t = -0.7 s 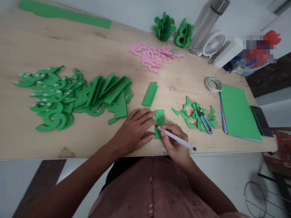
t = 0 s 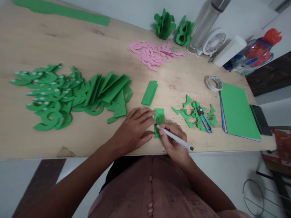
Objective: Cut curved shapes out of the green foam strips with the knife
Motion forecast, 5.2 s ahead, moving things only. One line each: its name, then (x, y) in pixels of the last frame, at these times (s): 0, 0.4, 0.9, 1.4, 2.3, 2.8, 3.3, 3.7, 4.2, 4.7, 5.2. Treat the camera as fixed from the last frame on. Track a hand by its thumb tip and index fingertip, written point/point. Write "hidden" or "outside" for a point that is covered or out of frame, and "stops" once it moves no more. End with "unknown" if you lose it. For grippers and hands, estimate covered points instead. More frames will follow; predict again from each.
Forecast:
white pen: (175, 137) (175, 138) (176, 139) (179, 141) (181, 143) (182, 144) (182, 145) (182, 145) (180, 145) (178, 144) (178, 142)
right hand: (161, 130)/(158, 129) (161, 130)/(158, 129) (163, 132)/(160, 130) (165, 132)/(161, 132) (168, 135)/(164, 134) (168, 136)/(165, 135) (168, 137)/(165, 136) (167, 137)/(165, 137) (165, 137)/(162, 137) (163, 136)/(160, 136) (162, 135)/(160, 135)

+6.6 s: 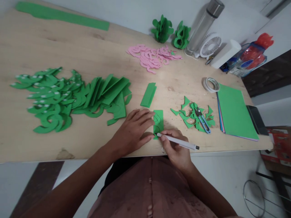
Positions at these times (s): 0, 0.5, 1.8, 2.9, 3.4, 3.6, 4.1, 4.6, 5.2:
white pen: (178, 142) (177, 142) (181, 141) (178, 142) (174, 140) (177, 141) (177, 149) (172, 146) (171, 146)
right hand: (163, 136)/(161, 135) (162, 136)/(159, 136) (166, 135)/(164, 136) (166, 134)/(162, 135) (162, 131)/(157, 132) (163, 132)/(159, 131) (168, 135)/(163, 127) stops

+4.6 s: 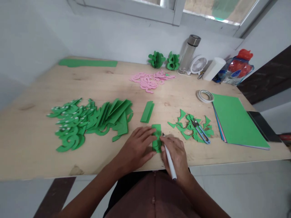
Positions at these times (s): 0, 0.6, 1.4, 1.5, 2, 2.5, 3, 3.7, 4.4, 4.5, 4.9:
white pen: (170, 159) (169, 158) (168, 159) (168, 159) (168, 159) (168, 159) (168, 159) (167, 159) (165, 161) (164, 160) (178, 163)
folded green strip with traced outline: (157, 137) (157, 138) (157, 138) (156, 139) (156, 139) (156, 139) (156, 139) (156, 139) (153, 141) (152, 141) (152, 137)
folded green strip: (147, 112) (147, 112) (147, 112) (147, 112) (147, 112) (147, 112) (147, 112) (148, 111) (141, 139) (142, 140) (158, 148)
curved green cutout template: (156, 140) (155, 140) (152, 139) (152, 139) (148, 138) (138, 134) (132, 117) stops
left hand: (153, 150)/(157, 141) (153, 149)/(157, 142) (148, 146)/(150, 146) (147, 146)/(149, 147) (143, 148)/(145, 151) (133, 144)/(135, 145) (129, 124)/(130, 125) (144, 120)/(144, 121) (126, 147)/(128, 149) (125, 150)/(127, 151) (142, 160)/(146, 163)
right hand: (163, 147)/(158, 139) (163, 147)/(158, 139) (163, 147)/(158, 139) (163, 147)/(158, 139) (163, 147)/(158, 140) (163, 148)/(158, 140) (164, 147)/(158, 140) (163, 148)/(158, 140) (161, 148)/(155, 141) (160, 149)/(154, 141) (166, 150)/(164, 138)

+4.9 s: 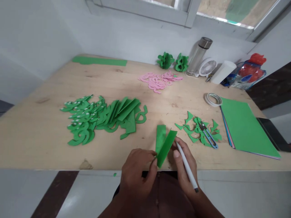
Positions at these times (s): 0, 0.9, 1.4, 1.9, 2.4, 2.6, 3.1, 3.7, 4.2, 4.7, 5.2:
white pen: (186, 165) (197, 161) (191, 158) (187, 158) (186, 160) (185, 164) (180, 169) (179, 165) (186, 160) (181, 157) (181, 157)
folded green strip with traced outline: (161, 137) (161, 139) (158, 132) (156, 126) stops
folded green strip: (166, 148) (175, 145) (173, 144) (171, 143) (169, 145) (169, 146) (167, 143) (163, 144) (170, 146) stops
left hand: (152, 159)/(156, 163) (161, 154)/(164, 149) (157, 143)/(160, 142) (158, 147)/(163, 144) (160, 153)/(166, 147) (163, 156)/(169, 147) (165, 158)/(170, 147) (165, 153)/(169, 152) (149, 140)/(153, 135) (140, 121)/(140, 124) (140, 125)/(142, 127)
right hand: (174, 152)/(173, 139) (179, 145)/(180, 139) (177, 144)/(177, 137) (175, 144)/(174, 137) (174, 146)/(173, 139) (173, 148)/(173, 140) (172, 153)/(170, 145) (169, 151)/(171, 141) (175, 145)/(176, 137) (173, 144)/(171, 137) (173, 145)/(172, 137)

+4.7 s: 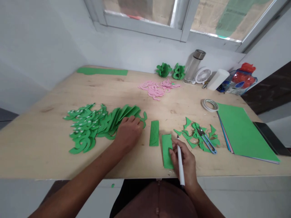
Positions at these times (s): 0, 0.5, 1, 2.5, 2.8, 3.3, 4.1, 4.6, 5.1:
white pen: (181, 163) (180, 163) (187, 167) (189, 170) (192, 166) (184, 163) (176, 165) (172, 166) (172, 166)
folded green strip: (167, 151) (168, 151) (172, 153) (165, 145) (166, 146) (166, 143) stops
curved green cutout template: (144, 119) (147, 123) (162, 143) (168, 146) (172, 145) (168, 143) (165, 144) stops
left hand: (140, 127)/(140, 131) (140, 132)/(142, 134) (157, 153)/(160, 155) (162, 161)/(166, 160) (164, 161)/(167, 157) (162, 157)/(165, 157) (160, 156)/(164, 156) (158, 154)/(163, 147) (158, 151)/(163, 145)
right hand: (172, 150)/(170, 143) (172, 151)/(171, 143) (176, 153)/(176, 145) (172, 154)/(173, 148) (177, 150)/(177, 145) (173, 149)/(172, 144) (171, 154)/(168, 146) (172, 156)/(164, 146) (171, 156)/(164, 146)

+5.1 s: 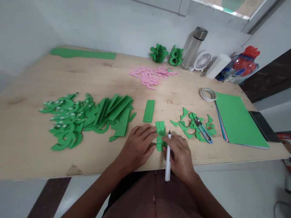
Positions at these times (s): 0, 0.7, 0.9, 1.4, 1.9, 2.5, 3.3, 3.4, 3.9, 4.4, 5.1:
left hand: (153, 143)/(159, 137) (151, 147)/(158, 143) (150, 147)/(157, 144) (152, 147)/(159, 145) (150, 144)/(157, 141) (153, 145)/(158, 142) (154, 144)/(159, 140) (154, 144)/(159, 140) (154, 144)/(160, 139) (154, 141)/(160, 134) (154, 141)/(160, 134)

